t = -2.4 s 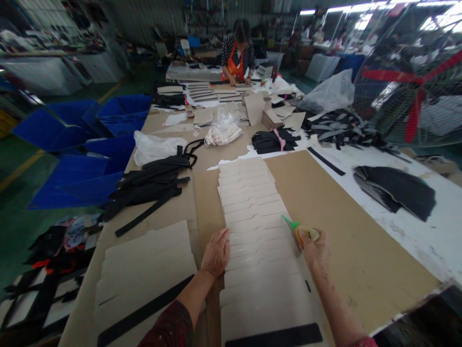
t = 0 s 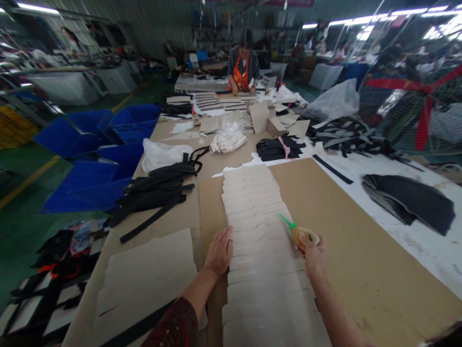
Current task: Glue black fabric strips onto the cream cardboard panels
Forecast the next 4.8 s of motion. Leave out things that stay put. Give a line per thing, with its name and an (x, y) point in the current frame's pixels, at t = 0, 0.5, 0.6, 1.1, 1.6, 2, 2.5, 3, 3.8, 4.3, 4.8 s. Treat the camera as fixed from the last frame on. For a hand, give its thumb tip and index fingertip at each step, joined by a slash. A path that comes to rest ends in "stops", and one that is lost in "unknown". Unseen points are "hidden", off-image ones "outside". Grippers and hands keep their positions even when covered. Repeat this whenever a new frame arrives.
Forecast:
glue bottle with green nozzle: (303, 236) (302, 229) (302, 228) (287, 230) (270, 234) (257, 237) (267, 235) (300, 219) (287, 219) (277, 221) (267, 222)
left hand: (230, 242)/(234, 228) (231, 242)/(236, 230) (231, 243)/(235, 230) (231, 242)/(235, 231) (232, 243)/(235, 232) (231, 243)/(235, 231) (226, 239)/(230, 229) (229, 232)/(232, 220) stops

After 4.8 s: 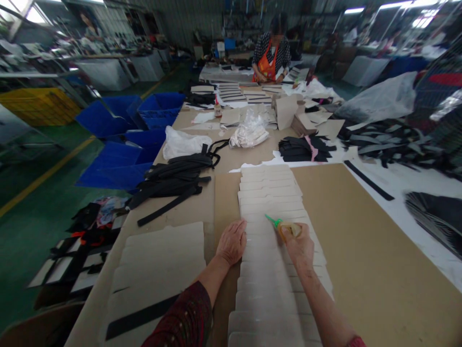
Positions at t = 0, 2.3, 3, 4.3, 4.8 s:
glue bottle with green nozzle: (286, 229) hidden (284, 219) hidden hidden
left hand: (244, 234)/(249, 222) (242, 221)/(246, 211) (242, 222)/(246, 212) (241, 212)/(244, 199) (241, 213)/(244, 202)

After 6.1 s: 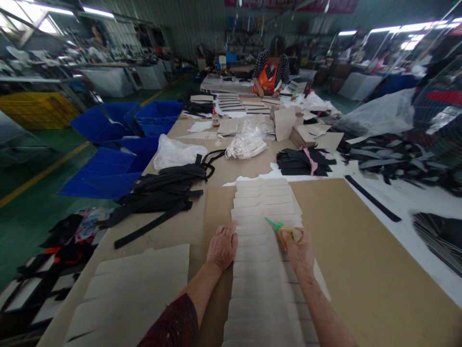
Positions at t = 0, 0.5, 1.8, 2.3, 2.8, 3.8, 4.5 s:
glue bottle with green nozzle: (287, 234) (277, 234) (306, 229) (302, 225) (299, 222) (271, 223) (257, 223)
left hand: (234, 235)/(237, 222) (235, 235)/(237, 223) (234, 226)/(237, 212) (233, 226)/(237, 215) stops
right hand: (286, 232)/(293, 232) (276, 232)/(283, 232) (304, 224)/(312, 230) unknown

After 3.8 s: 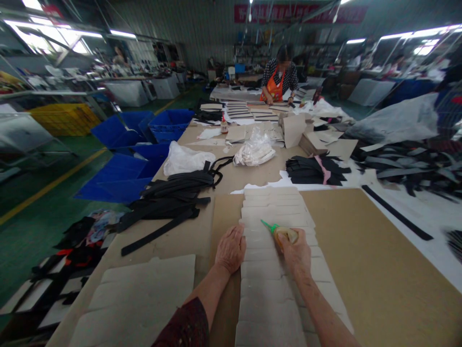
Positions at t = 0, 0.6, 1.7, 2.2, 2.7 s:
glue bottle with green nozzle: (282, 235) (266, 235) hidden hidden hidden
left hand: (242, 238)/(245, 226) (243, 238)/(245, 226) (242, 226)/(245, 214) stops
right hand: (281, 234)/(288, 232) (265, 234)/(271, 232) unknown

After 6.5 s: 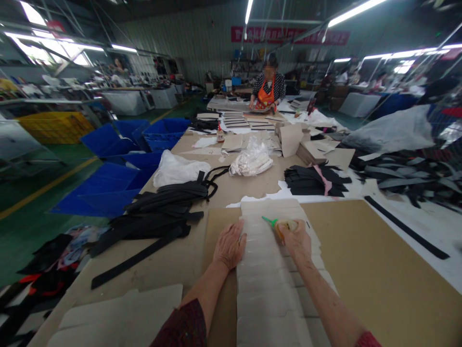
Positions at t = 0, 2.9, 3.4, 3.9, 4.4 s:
glue bottle with green nozzle: (283, 227) hidden hidden (283, 220) (270, 220)
left hand: (244, 236)/(244, 222) (248, 227)/(244, 210) stops

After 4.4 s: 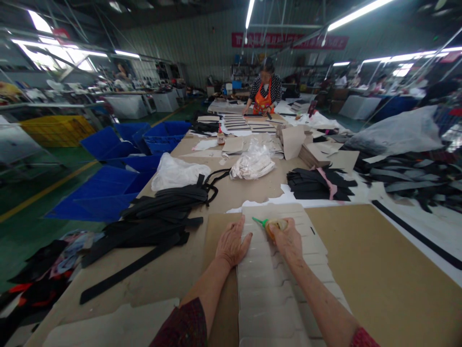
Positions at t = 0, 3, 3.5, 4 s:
glue bottle with green nozzle: (274, 227) hidden (284, 216) (271, 217)

